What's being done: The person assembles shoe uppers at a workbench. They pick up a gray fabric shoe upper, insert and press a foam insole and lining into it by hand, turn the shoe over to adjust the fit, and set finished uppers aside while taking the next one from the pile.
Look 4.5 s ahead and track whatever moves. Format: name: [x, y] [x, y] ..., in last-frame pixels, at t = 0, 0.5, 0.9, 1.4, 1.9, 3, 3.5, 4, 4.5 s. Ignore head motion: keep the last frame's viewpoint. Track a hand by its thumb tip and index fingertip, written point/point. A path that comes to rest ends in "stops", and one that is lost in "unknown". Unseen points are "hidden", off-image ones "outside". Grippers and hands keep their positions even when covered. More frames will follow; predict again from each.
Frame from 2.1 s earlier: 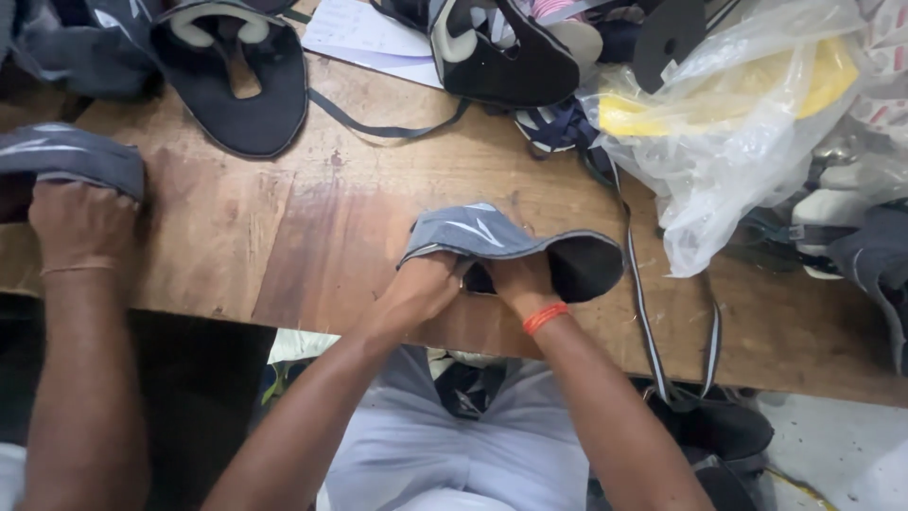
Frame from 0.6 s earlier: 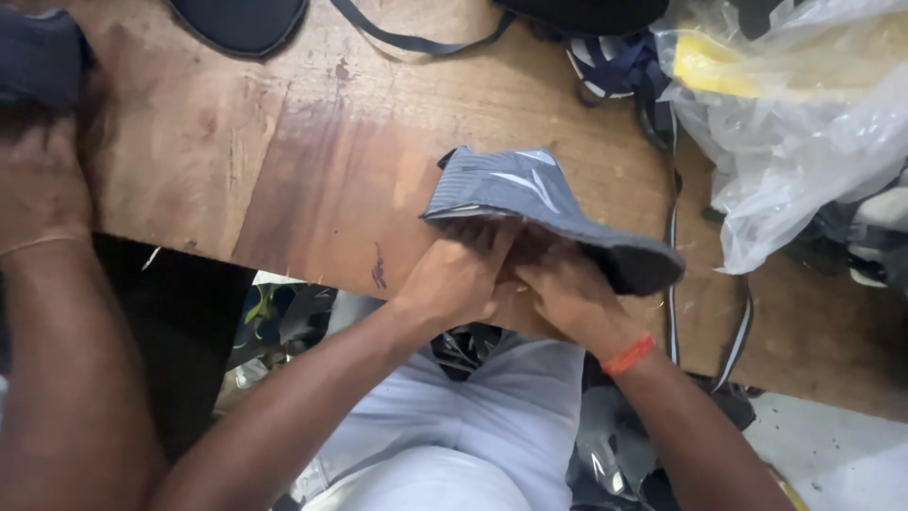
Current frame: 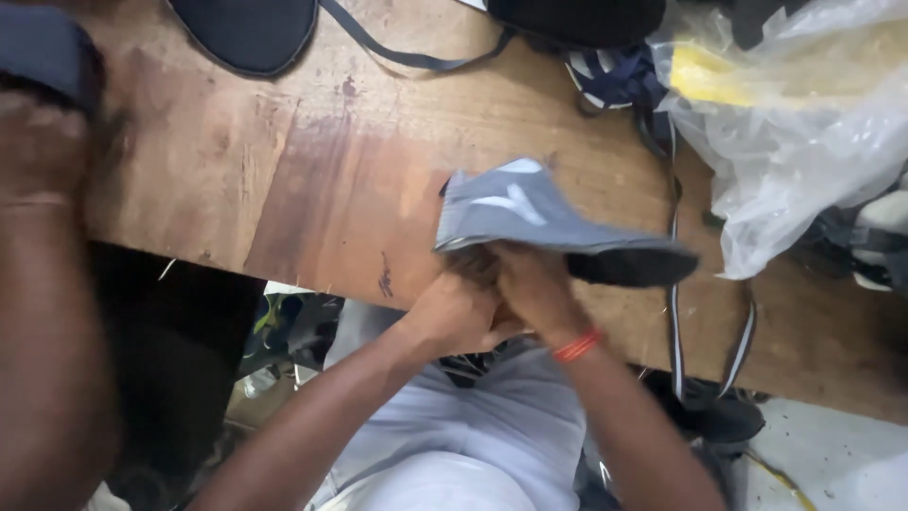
gray fabric shoe upper with black lining: [546, 227] [536, 227] [572, 269] hidden hidden hidden hidden hidden hidden
gray fabric shoe upper with black lining: [247, 28] [247, 28] [247, 28] [247, 28] outside [532, 356] [541, 366] [556, 363] [552, 360]
left hand: [520, 332]/[507, 277] [520, 326]/[491, 311] [493, 242]/[520, 197] [293, 45]/[225, 15] [216, 0]/outside [465, 216]/[466, 170] [506, 241]/[513, 185] [540, 297]/[569, 215] [495, 167]/[541, 134]
right hand: [508, 256]/[492, 234] [495, 256]/[476, 239] [444, 350]/[419, 323] [469, 273]/[474, 245] [462, 272]/[468, 243] [603, 319]/[582, 278] [610, 319]/[592, 274] [615, 310]/[603, 259] [576, 267]/[559, 218]

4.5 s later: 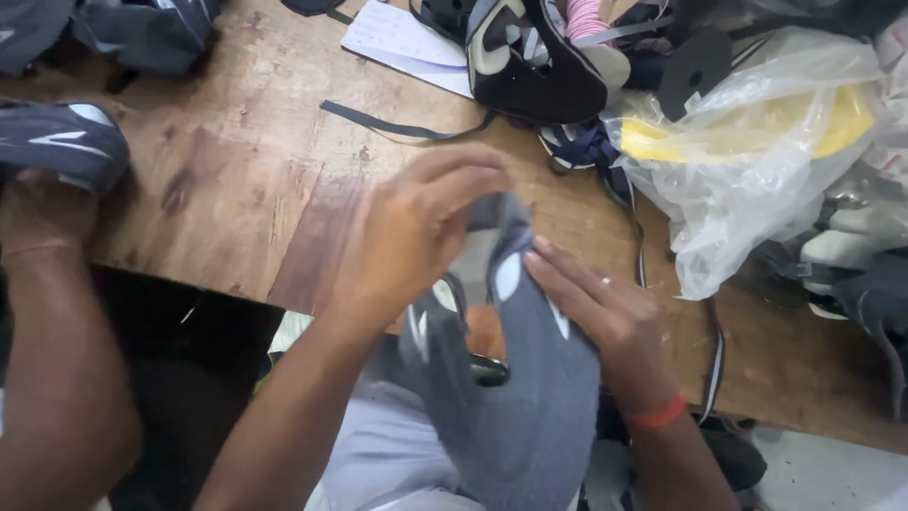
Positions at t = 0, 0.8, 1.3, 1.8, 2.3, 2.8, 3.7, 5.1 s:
gray fabric shoe upper with black lining: [504, 355] [530, 401] [552, 345] [469, 246] [496, 225] [510, 240] [517, 211] [526, 259]
left hand: [474, 218]/[508, 193] [481, 286]/[499, 269] [348, 181]/[372, 191] [483, 272]/[492, 244] [480, 244]/[488, 238] [490, 269]/[505, 251] [498, 292]/[494, 276] [536, 318]/[546, 269]
right hand: [545, 303]/[527, 259] [555, 341]/[547, 288] [598, 300]/[589, 248] [536, 295]/[531, 318] [513, 262]/[521, 258] [528, 279]/[533, 279] [502, 213]/[513, 198] [519, 300]/[517, 269]

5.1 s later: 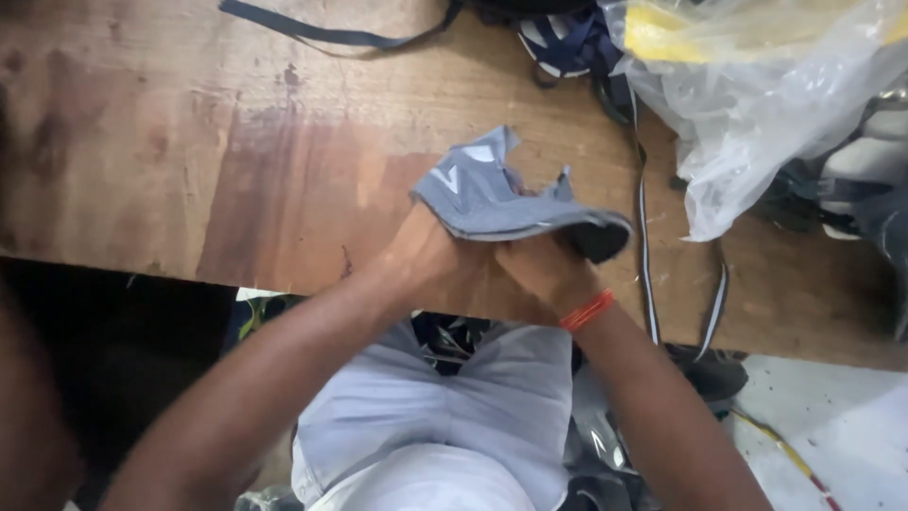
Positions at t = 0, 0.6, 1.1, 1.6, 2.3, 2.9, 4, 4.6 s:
gray fabric shoe upper with black lining: [511, 199] [492, 154] [473, 170] [487, 180] [494, 225] [535, 226] [447, 203] [447, 192]
left hand: [523, 264]/[532, 205] [459, 221]/[468, 204] [459, 214]/[468, 191] [492, 200]/[504, 175] [524, 256]/[528, 230] [512, 320]/[517, 302] [480, 189]/[495, 142] [478, 174]/[486, 139]
right hand: [501, 237]/[497, 202] [499, 233]/[496, 190] [490, 234]/[482, 191] [505, 239]/[503, 203] [481, 256]/[484, 214] [500, 247]/[492, 210] [489, 222]/[492, 209] [498, 225]/[495, 201]

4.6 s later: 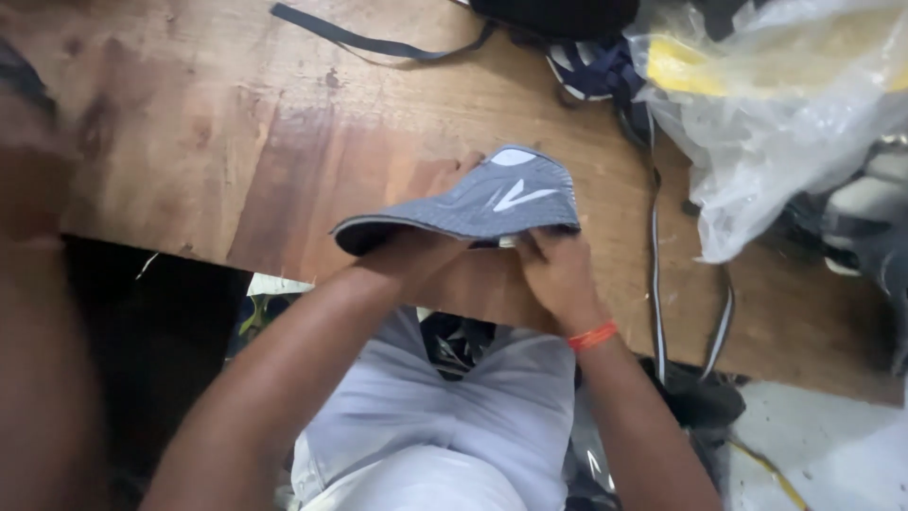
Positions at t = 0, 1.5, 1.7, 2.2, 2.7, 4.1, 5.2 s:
gray fabric shoe upper with black lining: [471, 206] [476, 240] [481, 223] [428, 225] [515, 201] [525, 223] [534, 226]
left hand: [502, 189]/[512, 157] [480, 289]/[488, 262] [498, 285]/[499, 259] [489, 278]/[496, 237] [495, 239]/[488, 187] [463, 222]/[478, 181] [482, 263]/[497, 230]
right hand: [518, 240]/[517, 217] [503, 238]/[501, 211] [502, 235]/[499, 209] [486, 203]/[481, 164] [466, 297]/[458, 271] [508, 223]/[505, 187] [519, 236]/[512, 207]

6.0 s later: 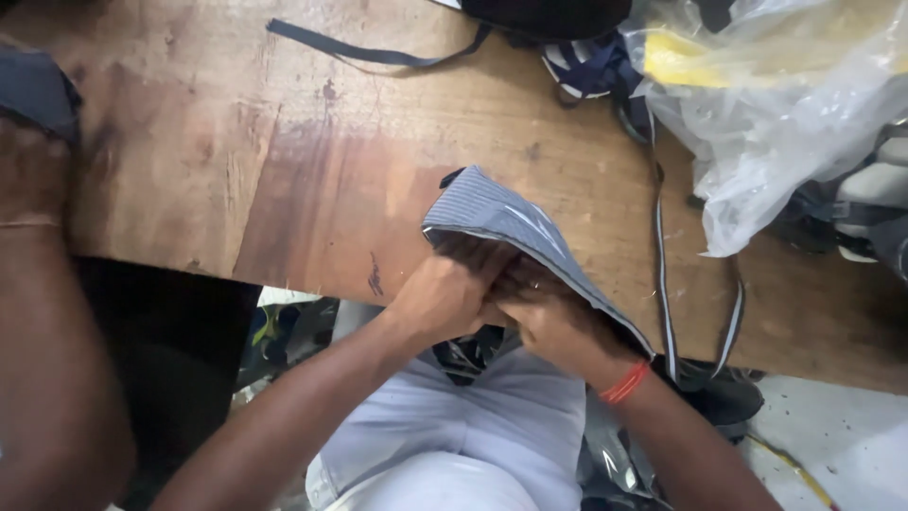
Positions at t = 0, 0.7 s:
left hand: [509, 315]/[506, 242] [498, 342]/[477, 317]
right hand: [513, 312]/[491, 293] [478, 275]/[460, 256]

